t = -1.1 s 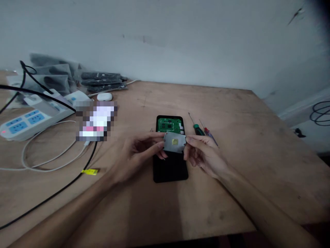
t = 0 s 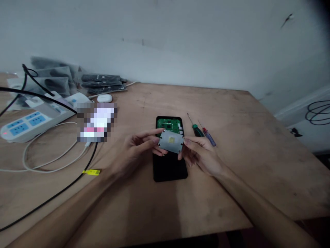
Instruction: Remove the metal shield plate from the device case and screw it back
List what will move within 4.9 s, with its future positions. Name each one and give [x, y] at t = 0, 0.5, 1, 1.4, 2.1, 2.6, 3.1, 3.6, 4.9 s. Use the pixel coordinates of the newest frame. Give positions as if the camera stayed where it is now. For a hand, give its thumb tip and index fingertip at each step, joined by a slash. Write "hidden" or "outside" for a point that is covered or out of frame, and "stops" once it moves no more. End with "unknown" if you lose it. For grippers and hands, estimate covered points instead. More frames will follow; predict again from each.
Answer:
metal shield plate: [171, 142] [171, 144] [172, 144] [171, 146] [167, 145] [164, 152] [158, 157] [158, 160] [171, 144]
left hand: [159, 140]/[164, 131] [160, 145]/[166, 129] [161, 146]/[166, 133] [169, 164]/[170, 134] [169, 161]/[167, 136] [170, 170]/[171, 144] [174, 167]/[175, 158] [176, 173]/[174, 149] [170, 157]/[168, 135]
right hand: [183, 140]/[179, 150] [183, 140]/[179, 152] [184, 140]/[182, 152] [182, 141]/[180, 153] [181, 140]/[174, 141] [174, 153]/[182, 171] [168, 166]/[173, 180] [171, 155]/[173, 169] [176, 158]/[175, 135]

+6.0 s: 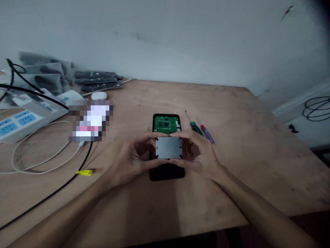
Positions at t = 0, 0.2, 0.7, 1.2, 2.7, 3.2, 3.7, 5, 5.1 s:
metal shield plate: [169, 147] [168, 147] [169, 149] [174, 146] [166, 159] stops
left hand: [167, 162]/[167, 137] [167, 162]/[166, 141] [168, 162]/[167, 140] [161, 145]/[158, 134] [160, 147]/[158, 147] [160, 147]/[158, 148] [159, 148]/[159, 147] [147, 134]/[146, 132] [146, 134]/[147, 133]
right hand: [170, 163]/[172, 137] [169, 164]/[170, 137] [169, 164]/[173, 140] [171, 158]/[172, 137] [160, 169]/[163, 150] [161, 169]/[161, 150] [163, 165]/[163, 149] [174, 149]/[170, 151] [174, 149]/[170, 151]

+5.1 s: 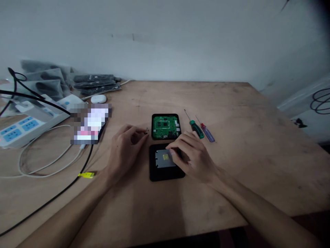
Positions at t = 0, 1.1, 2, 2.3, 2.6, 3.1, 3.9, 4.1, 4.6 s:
metal shield plate: [166, 158] [169, 151] [166, 147] [163, 147] [164, 145] stops
left hand: [146, 135]/[146, 133] [155, 143]/[156, 142] [164, 161]/[162, 139] [163, 158]/[162, 137] [165, 160]/[164, 135] [163, 159]/[163, 133] [162, 158]/[162, 133] [162, 160]/[162, 134] [163, 161]/[162, 133]
right hand: [173, 149]/[169, 151] [162, 163]/[166, 143] [168, 160]/[169, 134] [166, 160]/[169, 135] [167, 157]/[169, 132] stops

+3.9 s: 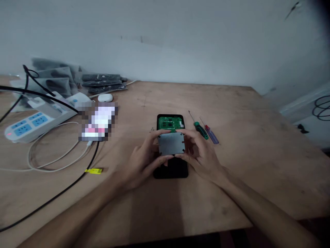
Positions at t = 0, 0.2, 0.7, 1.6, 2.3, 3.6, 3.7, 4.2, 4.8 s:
metal shield plate: [172, 144] [172, 144] [173, 145] [171, 142] [171, 141] [171, 141] [172, 141] [175, 145] [169, 152]
left hand: [169, 157]/[169, 132] [169, 159]/[169, 133] [170, 160]/[169, 133] [172, 158]/[170, 130] [172, 155]/[170, 130] [172, 155]/[170, 130] [172, 155]/[169, 129] [173, 160]/[171, 135] [172, 159]/[175, 143]
right hand: [174, 156]/[177, 132] [174, 156]/[177, 133] [175, 157]/[178, 134] [176, 155]/[183, 126] [175, 152]/[178, 131] [177, 152]/[180, 130] [177, 152]/[181, 130] [177, 159]/[182, 133] [174, 177]/[171, 142]

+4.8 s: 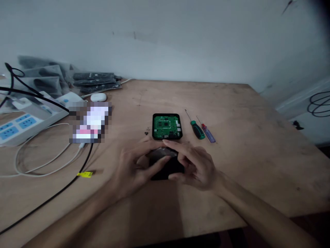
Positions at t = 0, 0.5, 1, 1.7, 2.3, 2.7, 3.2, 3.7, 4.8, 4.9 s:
metal shield plate: [163, 153] [163, 150] [168, 143] [167, 140] [170, 147] [169, 151] [167, 158] stops
left hand: [167, 160]/[170, 144] [166, 155]/[168, 151] [167, 152]/[167, 133] [161, 140]/[166, 143] [165, 148]/[166, 152] [159, 143]/[159, 147] [159, 146]/[156, 149] [160, 146]/[157, 150] [160, 145]/[161, 147] [160, 145]/[161, 147]
right hand: [168, 179]/[165, 143] [170, 157]/[172, 150] [179, 150]/[176, 153] [170, 151]/[178, 129] [168, 158]/[169, 138] [169, 160]/[170, 142] [166, 168]/[163, 150] [167, 168]/[163, 156] stops

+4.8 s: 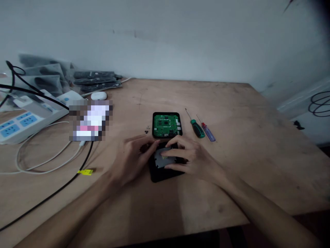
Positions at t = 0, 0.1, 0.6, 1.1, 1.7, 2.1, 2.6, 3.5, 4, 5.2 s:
red and blue screwdriver: [208, 131] [208, 131] [208, 131] [208, 131] [208, 131] [208, 131] [208, 131] [208, 121] [210, 122] [212, 122]
green-handled screwdriver: [195, 126] [195, 126] [195, 126] [195, 126] [195, 126] [195, 126] [195, 126] [195, 126] [197, 123] [188, 127]
left hand: [160, 143]/[161, 146] [160, 143]/[161, 146] [160, 143]/[159, 146] [160, 143]/[160, 147] [160, 144]/[160, 148] [160, 144]/[160, 147] [160, 145]/[158, 149] [169, 168]/[165, 152] [168, 168]/[165, 152] [168, 170]/[165, 153]
right hand: [167, 165]/[162, 156] [167, 166]/[162, 156] [167, 165]/[162, 156] [168, 165]/[163, 156] [168, 166]/[163, 155] [169, 157]/[163, 145] [206, 121]/[206, 115] [208, 119]/[205, 121] [193, 123]/[202, 122] [202, 121]/[202, 121]

